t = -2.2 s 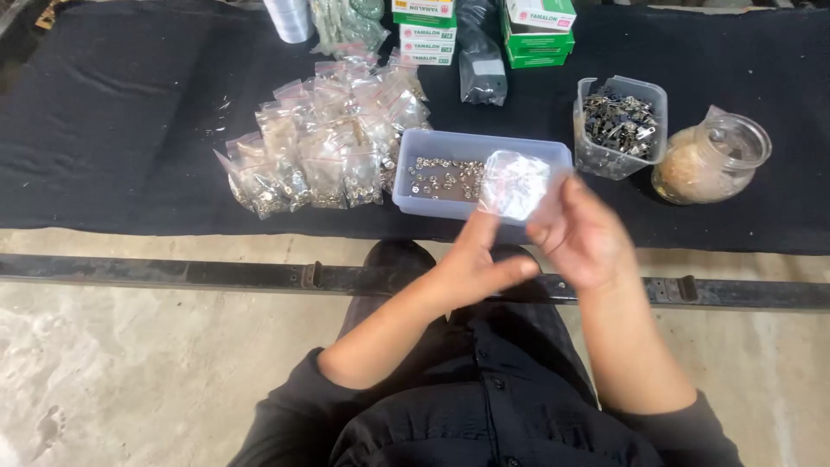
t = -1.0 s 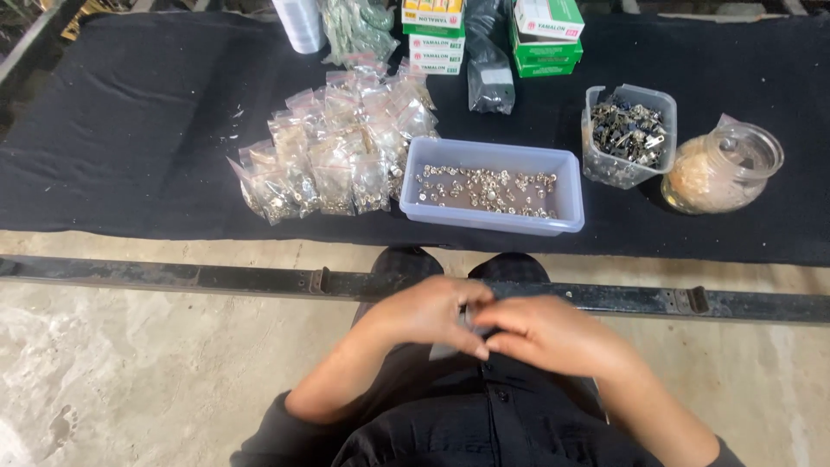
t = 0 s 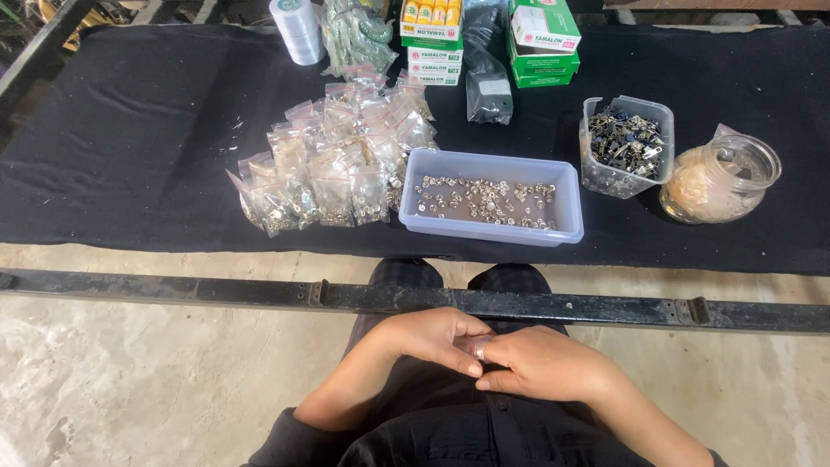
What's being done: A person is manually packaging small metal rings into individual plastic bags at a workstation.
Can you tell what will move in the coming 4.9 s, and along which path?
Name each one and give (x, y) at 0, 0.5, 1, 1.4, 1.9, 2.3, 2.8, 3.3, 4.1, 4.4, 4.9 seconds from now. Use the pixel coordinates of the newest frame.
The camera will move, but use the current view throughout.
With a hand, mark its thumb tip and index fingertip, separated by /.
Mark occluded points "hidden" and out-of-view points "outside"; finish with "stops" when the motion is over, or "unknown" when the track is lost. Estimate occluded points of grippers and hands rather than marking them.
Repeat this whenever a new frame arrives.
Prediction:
small clear zip bag: (472, 348) (458, 349) (413, 280) (411, 282) (409, 283) (408, 283) (403, 283) (405, 283) (407, 284) (409, 256) (466, 169)
pinch of small metal rings: hidden hidden hidden hidden hidden hidden hidden hidden hidden (499, 203) (517, 178)
left hand: (479, 374)/(485, 361) (477, 363)/(484, 351) (410, 262)/(432, 249) (412, 263)/(432, 255) (410, 267)/(431, 258) (411, 270)/(433, 260) (409, 268)/(429, 258) (408, 269)/(430, 263) (408, 266)/(429, 258) (404, 237)/(429, 224) (488, 181)/(473, 146)
right hand: (479, 386)/(496, 375) (480, 368)/(500, 367) (520, 190)/(508, 187) (509, 199)/(492, 195) (538, 203)/(529, 197) (507, 183)/(495, 181) (433, 194)/(416, 191) (478, 201)/(473, 199) (501, 218)/(486, 214) (507, 210)/(495, 204) (510, 182)/(511, 169)

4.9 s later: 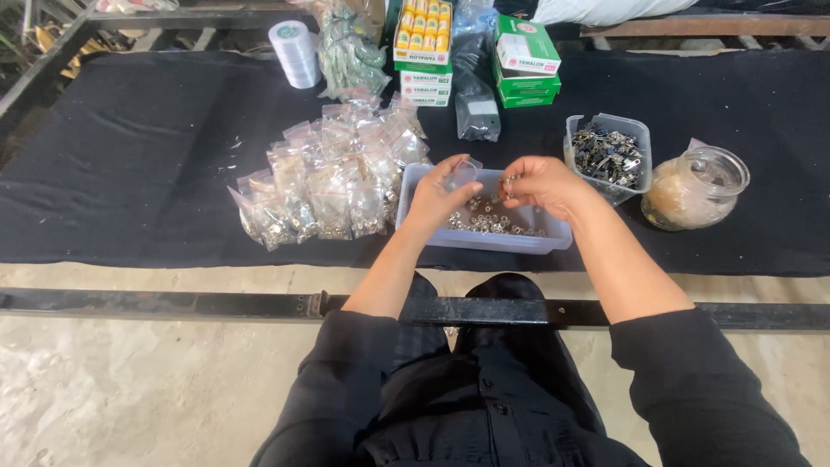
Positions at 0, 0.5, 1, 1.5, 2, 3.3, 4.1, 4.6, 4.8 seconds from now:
pinch of small metal rings: (508, 185) (484, 156) (481, 164) (468, 161) hidden hidden hidden hidden hidden
pinch of small metal rings: hidden hidden hidden hidden hidden (495, 171) (472, 162) (454, 166) hidden
right hand: (503, 190)/(503, 177) (479, 163)/(478, 149) (480, 166)/(476, 150) (479, 160)/(469, 153) (481, 224)/(478, 216) (496, 169)/(490, 157) (474, 166)/(468, 154) (466, 166)/(457, 164) (457, 171)/(459, 169)

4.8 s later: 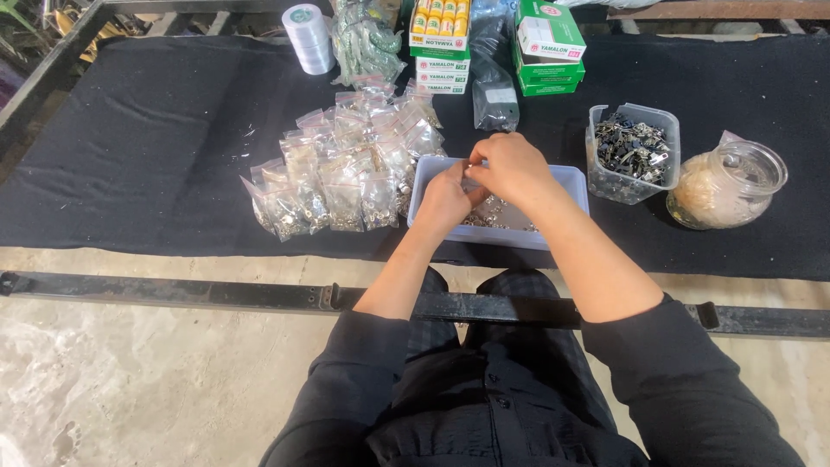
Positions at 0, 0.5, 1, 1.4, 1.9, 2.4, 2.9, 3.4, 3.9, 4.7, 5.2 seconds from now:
small clear zip bag: (471, 180) (471, 174) (456, 163) (459, 165) (464, 169) (480, 178) (478, 179) (489, 171) (490, 169) (483, 115) (455, 135)
left hand: (496, 193)/(476, 168) (491, 181)/(477, 162) (477, 168)/(457, 152) (482, 173)/(462, 155) (487, 176)/(465, 157) (496, 190)/(477, 165) (499, 191)/(478, 165) (495, 187)/(487, 160) (494, 194)/(495, 191) (405, 261)/(382, 217) (401, 250)/(376, 212)
right hand: (475, 170)/(476, 167) (489, 156)/(488, 155) (483, 233)/(478, 226) (528, 236)/(517, 230) (524, 234)/(511, 230) (513, 176)/(504, 167) (506, 170)/(488, 169) (498, 162)/(498, 162) (506, 167)/(505, 164) (490, 105)/(491, 112) (462, 118)/(459, 118)

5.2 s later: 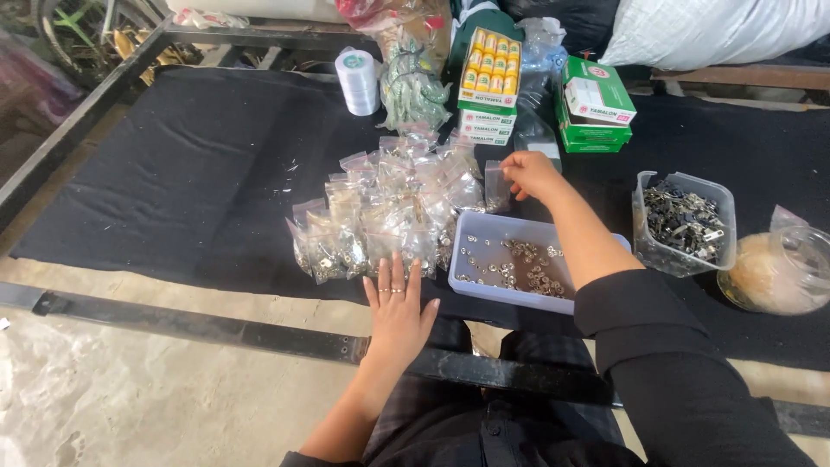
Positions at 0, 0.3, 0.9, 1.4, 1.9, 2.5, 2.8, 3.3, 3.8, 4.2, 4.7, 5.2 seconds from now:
small brown-tinted zip bag: hidden hidden hidden hidden hidden hidden hidden (809, 252) outside (615, 276) (556, 300) (562, 329)
left hand: (438, 302)/(416, 261) (435, 301)/(414, 262) (431, 303)/(411, 266) (432, 304)/(413, 266) (429, 306)/(411, 265) (429, 304)/(410, 264) (431, 305)/(413, 266) (432, 307)/(414, 267) (431, 304)/(416, 266) (619, 363)/(602, 286) (521, 287)/(537, 265) (580, 330)/(581, 323)
right hand: (506, 170)/(501, 169) (508, 171)/(508, 159) (471, 195)/(475, 183) (511, 179)/(515, 173) (723, 234)/(719, 225) (770, 226)/(782, 241) (753, 253)/(783, 246) (792, 256)/(798, 268) outside (672, 260)/(651, 269) (567, 326)/(560, 325) (590, 326)/(594, 299)

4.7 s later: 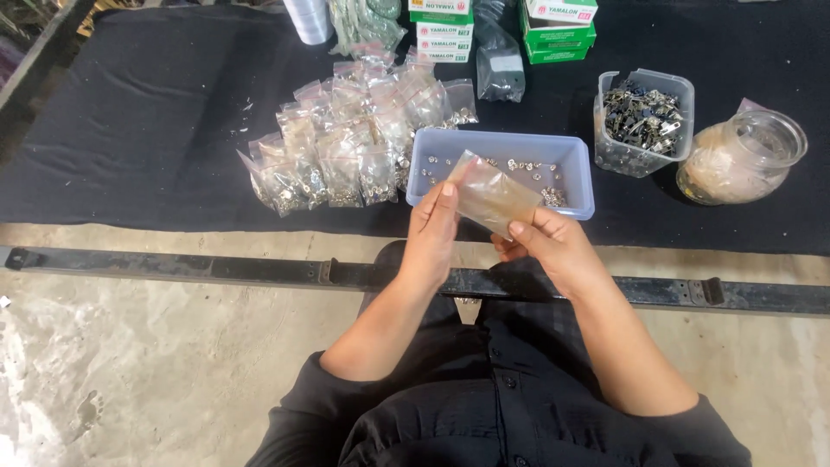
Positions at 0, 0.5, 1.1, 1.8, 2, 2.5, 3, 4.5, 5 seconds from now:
small brown-tinted zip bag: (494, 197) (495, 220) (499, 228) (475, 302) (471, 290) (463, 295) (477, 296) (471, 316) (437, 244)
left hand: (453, 183)/(470, 161) (508, 216)/(509, 209) (515, 239)/(513, 234) (488, 303)/(512, 297) (492, 293)/(506, 276) (497, 295)/(502, 278) (495, 323)/(476, 305) (489, 331)/(489, 319) (445, 240)/(456, 218)
right hand: (510, 225)/(505, 226) (523, 216)/(526, 189) (517, 242)/(515, 223) (507, 276)/(503, 287) (502, 272)/(489, 270) (496, 281)/(501, 288) (492, 316)/(477, 319) (489, 332)/(513, 334) (508, 166)/(499, 160)

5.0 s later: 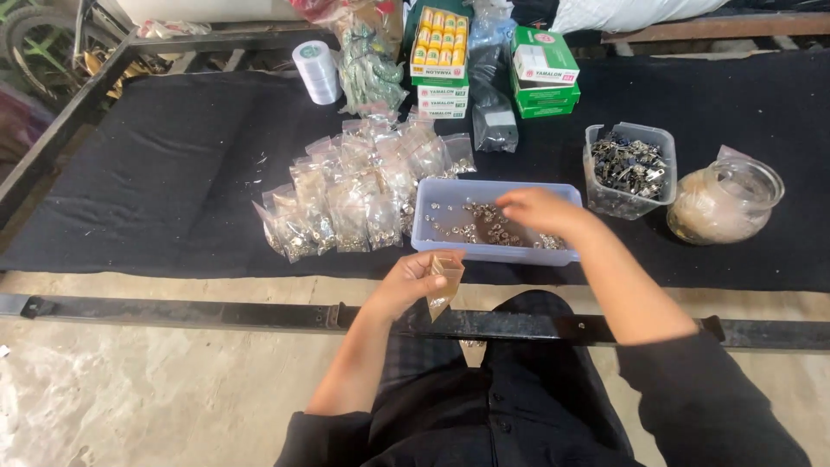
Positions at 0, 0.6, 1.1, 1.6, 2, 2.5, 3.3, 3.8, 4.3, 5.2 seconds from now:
small brown-tinted zip bag: (442, 285) (431, 300) (435, 302) (440, 204) (465, 205) (469, 204) (469, 205) (469, 206) (441, 188) (447, 192)
pinch of small metal rings: hidden hidden hidden hidden (504, 234) (483, 191) (480, 193) hidden hidden hidden
left hand: (450, 281)/(459, 260) (429, 286)/(441, 270) (435, 287)/(448, 273) (441, 196)/(436, 173) (479, 216)/(467, 179) (486, 222)/(470, 190) (486, 220)/(475, 189) (485, 220)/(475, 192) (453, 186)/(437, 169) (463, 197)/(447, 175)
right hand: (506, 210)/(497, 205) (487, 243)/(483, 248) (494, 249)/(491, 243) (494, 251)/(489, 246) (507, 234)/(502, 224) (482, 192)/(480, 179) (484, 191)/(476, 183) (483, 189)/(470, 184) (501, 240)/(502, 227) (523, 252)/(508, 246)

